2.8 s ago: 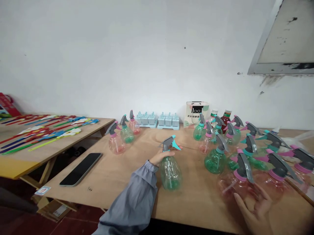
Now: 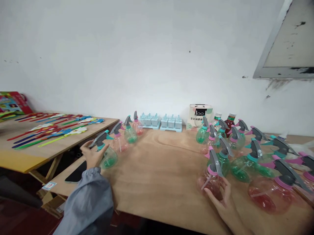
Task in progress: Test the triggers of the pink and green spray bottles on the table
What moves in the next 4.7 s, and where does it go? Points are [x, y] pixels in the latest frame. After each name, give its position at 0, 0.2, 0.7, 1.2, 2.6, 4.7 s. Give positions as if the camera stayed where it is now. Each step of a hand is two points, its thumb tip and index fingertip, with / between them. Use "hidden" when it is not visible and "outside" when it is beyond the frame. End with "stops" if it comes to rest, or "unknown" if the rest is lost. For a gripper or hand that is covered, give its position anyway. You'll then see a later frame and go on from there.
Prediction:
pink spray bottle: [210, 179] [208, 180] [188, 176] hidden [175, 176] [148, 126]
green spray bottle: [222, 160] [222, 160] [222, 160] [222, 160] [220, 164] [212, 161]
left hand: [107, 144]/[91, 142] [97, 150]/[75, 151] [197, 174]/[187, 148] unknown
right hand: [207, 189]/[217, 175] [206, 190]/[215, 175] [192, 189]/[193, 171] [220, 157]/[232, 147] [216, 160]/[222, 153] [210, 164]/[215, 157]

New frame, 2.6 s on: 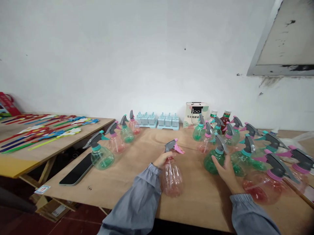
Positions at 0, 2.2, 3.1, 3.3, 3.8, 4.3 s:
pink spray bottle: [172, 174] [144, 125] stops
green spray bottle: [215, 159] [208, 159] [178, 168] [177, 170] [175, 168] [176, 168]
left hand: [177, 155]/[181, 153] [151, 123]/[144, 119] [180, 153]/[185, 147] [179, 156]/[185, 151] [176, 152]/[180, 149] [176, 151]/[180, 149]
right hand: [213, 156]/[218, 149] [207, 161]/[211, 153] [212, 141]/[224, 134] [205, 142]/[216, 135] [200, 147]/[209, 139] [199, 149]/[210, 141]

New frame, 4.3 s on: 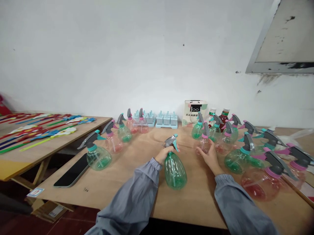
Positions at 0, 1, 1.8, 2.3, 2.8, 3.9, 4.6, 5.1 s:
green spray bottle: [175, 168] [175, 165] [137, 138] [136, 135] hidden [138, 130] stops
pink spray bottle: [204, 144] [204, 149] [203, 149] [202, 149] [200, 150] [170, 165] [172, 166] [174, 164]
green spray bottle: [198, 129] [198, 129] [198, 129] [198, 129] [198, 129] hidden [203, 149] [203, 150]
left hand: [175, 150]/[178, 148] [174, 147]/[176, 145] [141, 127]/[139, 128] [143, 137]/[134, 134] unknown
right hand: [198, 147]/[208, 139] [198, 153]/[209, 143] [198, 153]/[209, 143] [197, 153]/[207, 143] [194, 155]/[203, 145] unknown

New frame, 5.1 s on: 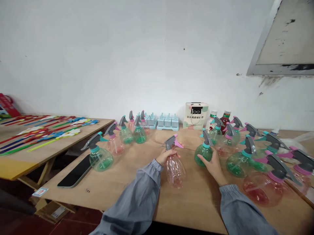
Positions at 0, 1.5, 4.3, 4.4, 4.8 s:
pink spray bottle: [174, 166] [173, 165] [134, 142] stops
green spray bottle: [204, 152] [203, 152] [173, 170] stops
pink spray bottle: [266, 185] [266, 185] [212, 170] [209, 167] [197, 153]
right hand: [199, 155]/[208, 146] [199, 155]/[208, 146] [215, 181]/[223, 167] unknown

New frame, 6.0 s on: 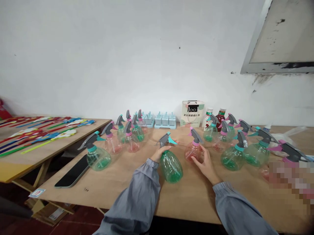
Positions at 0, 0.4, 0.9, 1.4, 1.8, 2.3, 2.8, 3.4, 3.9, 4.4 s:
green spray bottle: [171, 163] [166, 159] [120, 156] [122, 154] stops
pink spray bottle: [194, 150] [194, 150] [193, 151] [194, 151] [190, 157] [177, 158] [180, 165] stops
green spray bottle: [234, 155] [234, 155] [234, 155] [234, 155] [234, 155] [235, 155] [211, 154] stops
left hand: [171, 147]/[175, 142] [170, 143]/[169, 139] [124, 141]/[121, 142] [126, 141]/[107, 137] [188, 157]/[176, 139] [182, 148]/[178, 139] [178, 148]/[179, 146] [177, 149]/[179, 144] stops
right hand: [193, 156]/[199, 145] [193, 156]/[199, 145] [193, 156]/[199, 145] [193, 157]/[199, 146] [187, 164]/[193, 150] [230, 148]/[253, 147] [206, 152]/[214, 145] [204, 153]/[211, 145] stops

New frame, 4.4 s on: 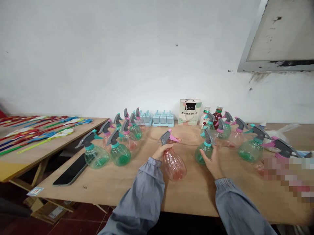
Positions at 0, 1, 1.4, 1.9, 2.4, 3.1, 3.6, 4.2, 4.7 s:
pink spray bottle: [174, 161] [152, 145] [152, 133] [152, 123] stops
green spray bottle: [206, 151] [205, 152] [203, 153] [201, 154] [191, 155] [181, 153] [162, 156] [161, 159] [162, 160]
pink spray bottle: [218, 138] [218, 138] [218, 138] [218, 138] [218, 138] [218, 138] [218, 138] [217, 137] [204, 144]
left hand: [174, 145]/[177, 140] [159, 140]/[151, 131] [155, 138]/[149, 128] [154, 127]/[148, 120] [157, 132]/[155, 128] [184, 158]/[177, 136] [167, 148]/[165, 135] [163, 145]/[164, 137] [163, 146]/[165, 137]
right hand: [201, 150]/[208, 143] [201, 150]/[208, 143] [200, 151]/[206, 143] [198, 153]/[201, 146] [189, 157]/[192, 148] [179, 160]/[185, 145] unknown

